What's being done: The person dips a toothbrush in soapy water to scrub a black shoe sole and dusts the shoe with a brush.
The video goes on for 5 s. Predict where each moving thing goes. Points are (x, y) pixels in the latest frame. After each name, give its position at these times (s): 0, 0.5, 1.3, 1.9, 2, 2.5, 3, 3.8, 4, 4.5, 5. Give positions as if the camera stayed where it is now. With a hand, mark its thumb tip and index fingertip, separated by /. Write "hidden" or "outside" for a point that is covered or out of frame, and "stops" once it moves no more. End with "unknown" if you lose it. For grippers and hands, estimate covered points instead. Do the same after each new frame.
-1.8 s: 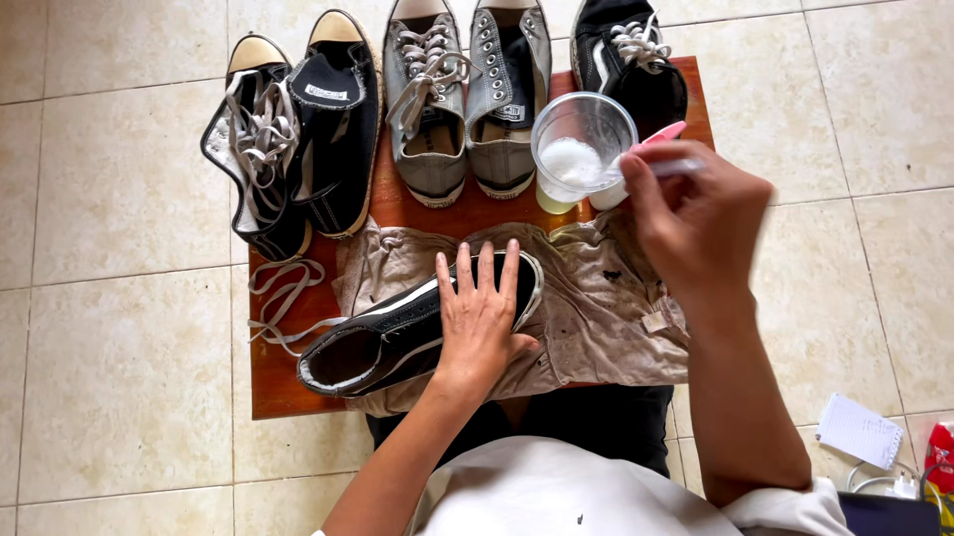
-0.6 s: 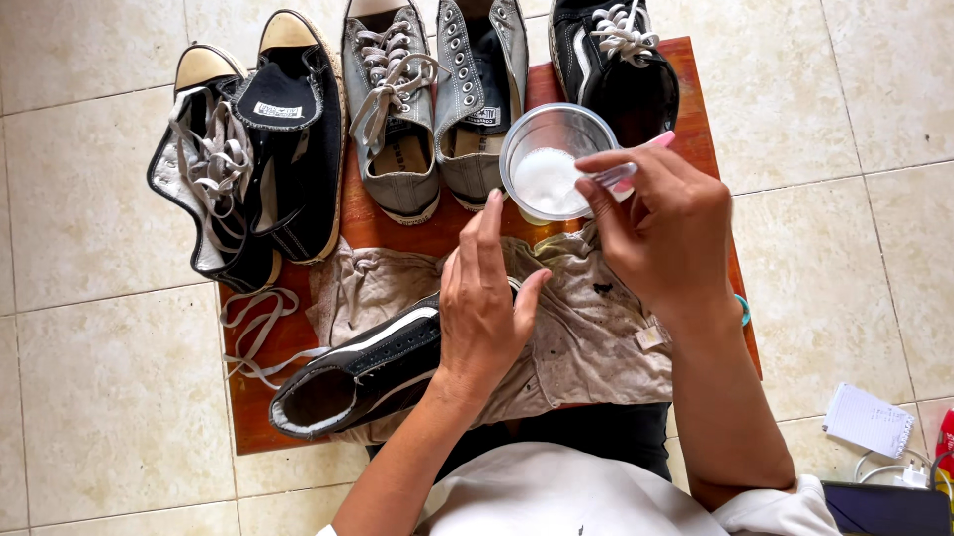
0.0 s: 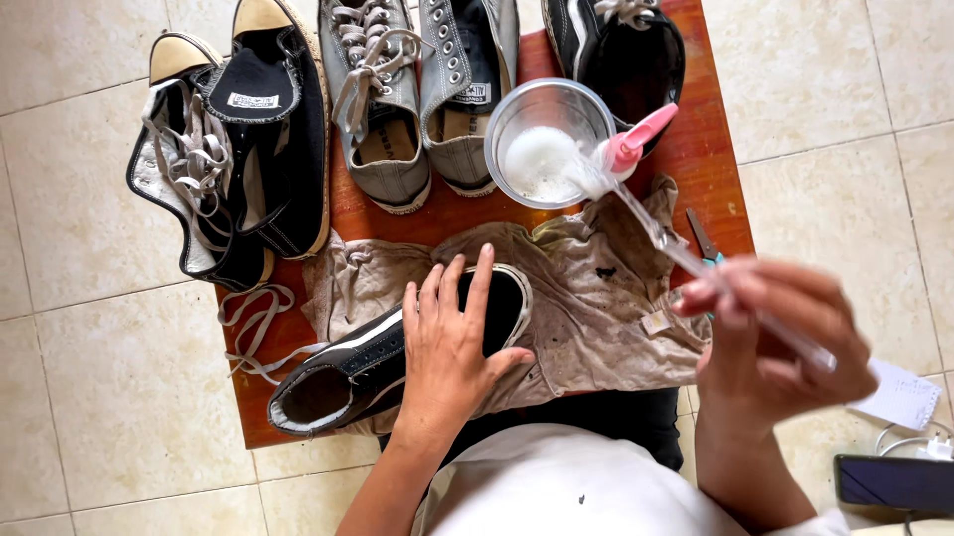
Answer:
clear plastic toothbrush: (689, 262) (579, 336) (576, 364) (548, 385) (543, 370) (544, 346) (544, 346) (536, 337) (541, 370) (542, 369) (538, 345)
left hand: (535, 357)/(487, 249) (503, 350)/(488, 252) (520, 370)/(503, 264) (500, 367)/(495, 269) stops
right hand: (728, 297)/(742, 288) (595, 369)/(603, 379) (572, 391)/(579, 354) (545, 398)/(541, 390) (547, 395)/(543, 387) (546, 361)/(543, 350) (547, 365)/(542, 351) (540, 354)/(535, 340) (542, 397)/(547, 379) (540, 386)/(539, 370) (546, 367)/(540, 355)

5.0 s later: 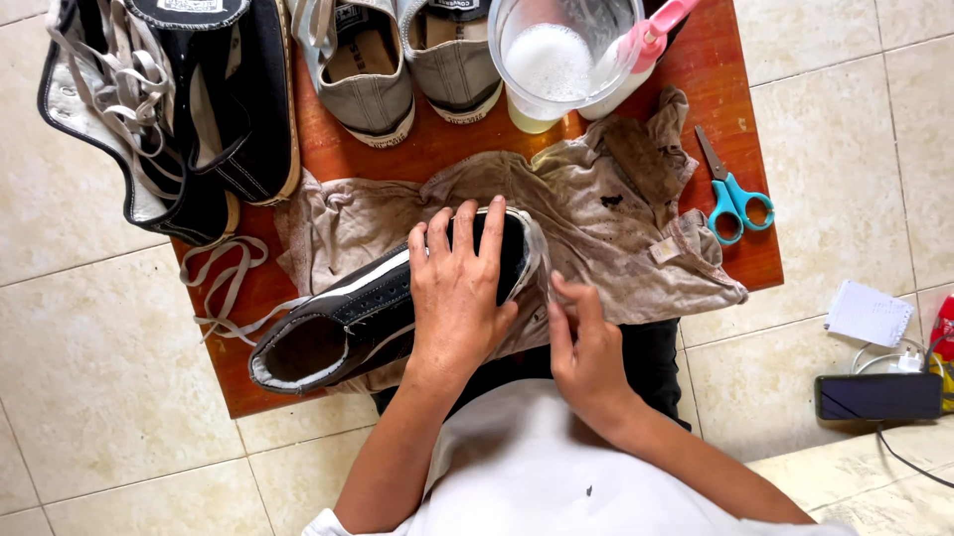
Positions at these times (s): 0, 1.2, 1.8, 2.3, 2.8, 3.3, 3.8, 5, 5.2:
clear plastic toothbrush: (547, 283) (559, 296) (556, 296) (549, 282) (547, 266) (545, 259) (545, 261) (566, 299) (550, 262)
right hand: (557, 305)/(549, 293) (572, 316)/(557, 302) (567, 314)/(555, 302) (559, 300)/(546, 287) (562, 281)/(547, 268) (555, 273)/(550, 264) (558, 273)/(546, 257) (573, 319)/(564, 305) (562, 274)/(552, 261)

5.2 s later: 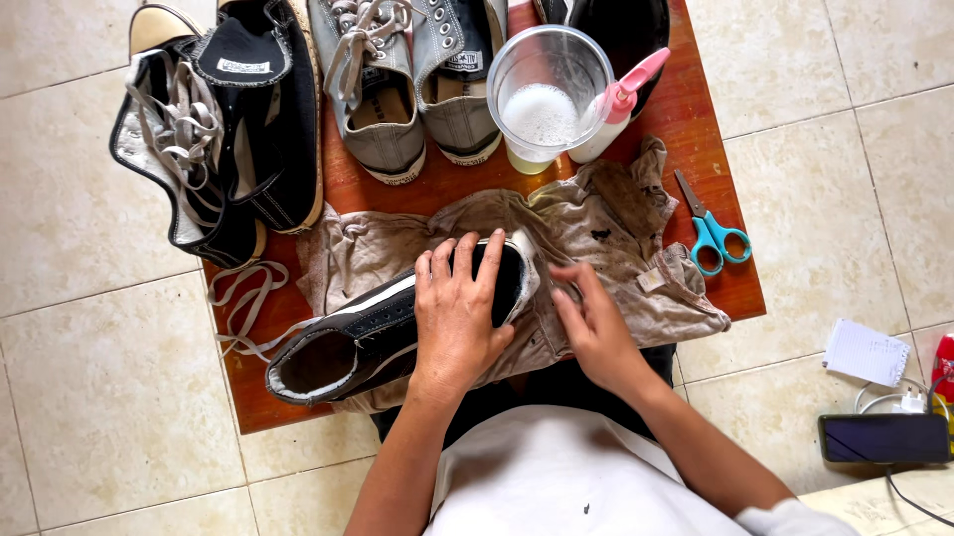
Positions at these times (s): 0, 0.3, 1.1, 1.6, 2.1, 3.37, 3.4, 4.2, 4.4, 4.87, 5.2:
clear plastic toothbrush: (544, 284) (553, 327) (537, 285) (535, 274) (536, 271) (568, 317) (567, 317) (538, 273) (555, 287) (562, 283) (575, 287)
left hand: (502, 326)/(497, 232) (507, 327)/(497, 232) (502, 331)/(496, 235) (503, 330)/(498, 234) (502, 331)/(497, 234) (502, 332)/(498, 234) (502, 332)/(498, 234) (502, 334)/(494, 237) (496, 329)/(480, 236) (501, 301)/(472, 218) (508, 318)/(489, 224)
right hand: (555, 295)/(547, 284) (563, 345)/(554, 334) (543, 298)/(535, 281) (540, 289)/(533, 270) (549, 288)/(537, 272) (578, 335)/(569, 318) (582, 341)/(572, 325) (541, 285)/(533, 266) (568, 303)/(558, 288) (574, 304)/(562, 279) (585, 308)/(574, 282)

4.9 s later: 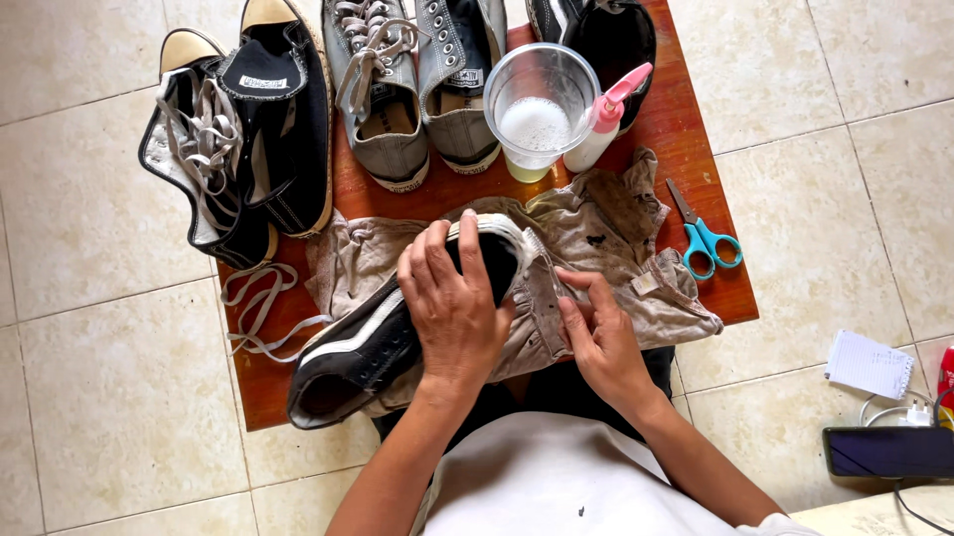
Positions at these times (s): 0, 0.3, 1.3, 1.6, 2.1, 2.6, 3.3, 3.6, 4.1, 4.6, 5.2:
black unlaced sneaker with white stripe: (405, 320) (414, 320) (426, 333) stops
clear plastic toothbrush: (556, 283) (569, 288) (569, 281) (575, 277) (586, 286) (580, 275) (566, 293) (565, 292) (560, 297) (563, 298) (554, 299)
left hand: (498, 301)/(469, 219) (505, 318)/(486, 226) (506, 302)/(503, 255) (510, 292)/(509, 254) (498, 283)/(508, 246) (508, 284)/(508, 249) (506, 279)/(508, 247) (508, 282)/(509, 248) (509, 284)/(507, 247) (503, 275)/(507, 244) (506, 272)/(507, 247)
right hand: (567, 302)/(556, 279) (579, 307)/(568, 283) (577, 298)/(567, 276) (582, 299)/(575, 293) (586, 312)/(585, 299) (585, 292)/(576, 286) (567, 312)/(563, 311) (567, 317)/(562, 314) (565, 322)/(560, 319) (562, 327)/(561, 316) (558, 327)/(558, 317)

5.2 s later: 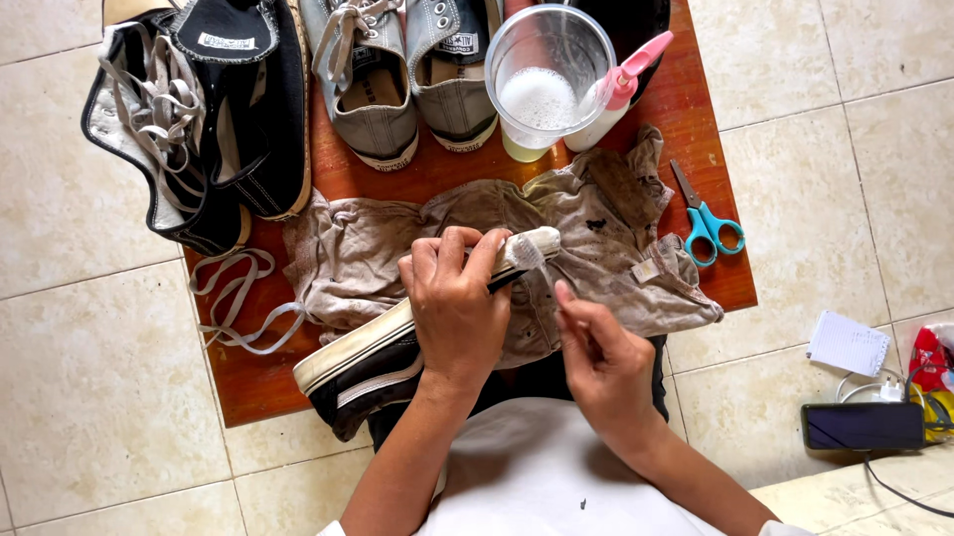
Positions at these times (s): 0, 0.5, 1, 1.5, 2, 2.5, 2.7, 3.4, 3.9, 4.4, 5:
black unlaced sneaker with white stripe: (419, 325) (420, 325) (420, 326) (419, 329) (417, 328) (412, 329) (414, 329) (415, 343) stops
clear plastic toothbrush: (555, 292) (566, 287) (580, 270) (580, 273) (577, 282) (569, 292) (586, 267) (528, 315) (583, 275) (575, 283) (580, 287)
left hand: (504, 263)/(506, 236) (502, 276)/(505, 239) (502, 279)/(507, 242) (489, 277)/(504, 238) (517, 299)/(477, 248) (504, 286)/(474, 249) (504, 292)/(475, 248) (506, 294)/(478, 251) (510, 297)/(479, 254) stops
right hand: (558, 321)/(559, 311) (568, 312)/(563, 309) (585, 297)/(574, 292) (582, 303)/(581, 287) (582, 309)/(582, 294) (568, 322)/(564, 312) (586, 300)/(585, 275) (540, 348)/(534, 335) (581, 305)/(580, 285) (581, 317)/(573, 292) (586, 316)/(575, 293)

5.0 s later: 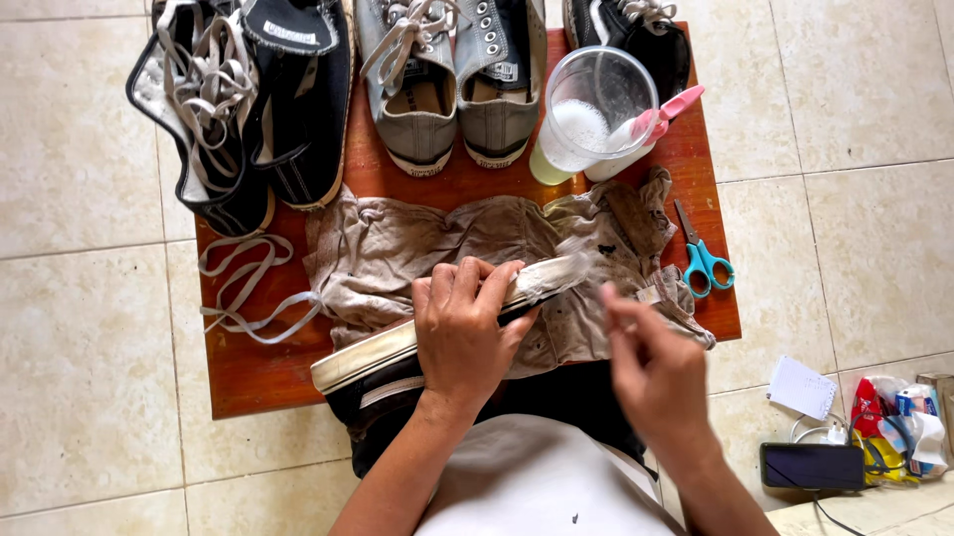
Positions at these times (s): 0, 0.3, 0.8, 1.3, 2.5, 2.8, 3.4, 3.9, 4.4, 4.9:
clear plastic toothbrush: (604, 299) (615, 296) (553, 325) (591, 300) (592, 302) (605, 296) (577, 309) (664, 202) (661, 140) (598, 113)
right hand: (607, 327)/(599, 304) (613, 329)/(612, 299) (559, 361)/(557, 344) (591, 335)/(587, 321) (592, 334)/(591, 325) (603, 329)/(600, 311) (585, 347)/(579, 338) (669, 252)/(681, 201) (645, 139)/(668, 116) (572, 117)/(579, 115)

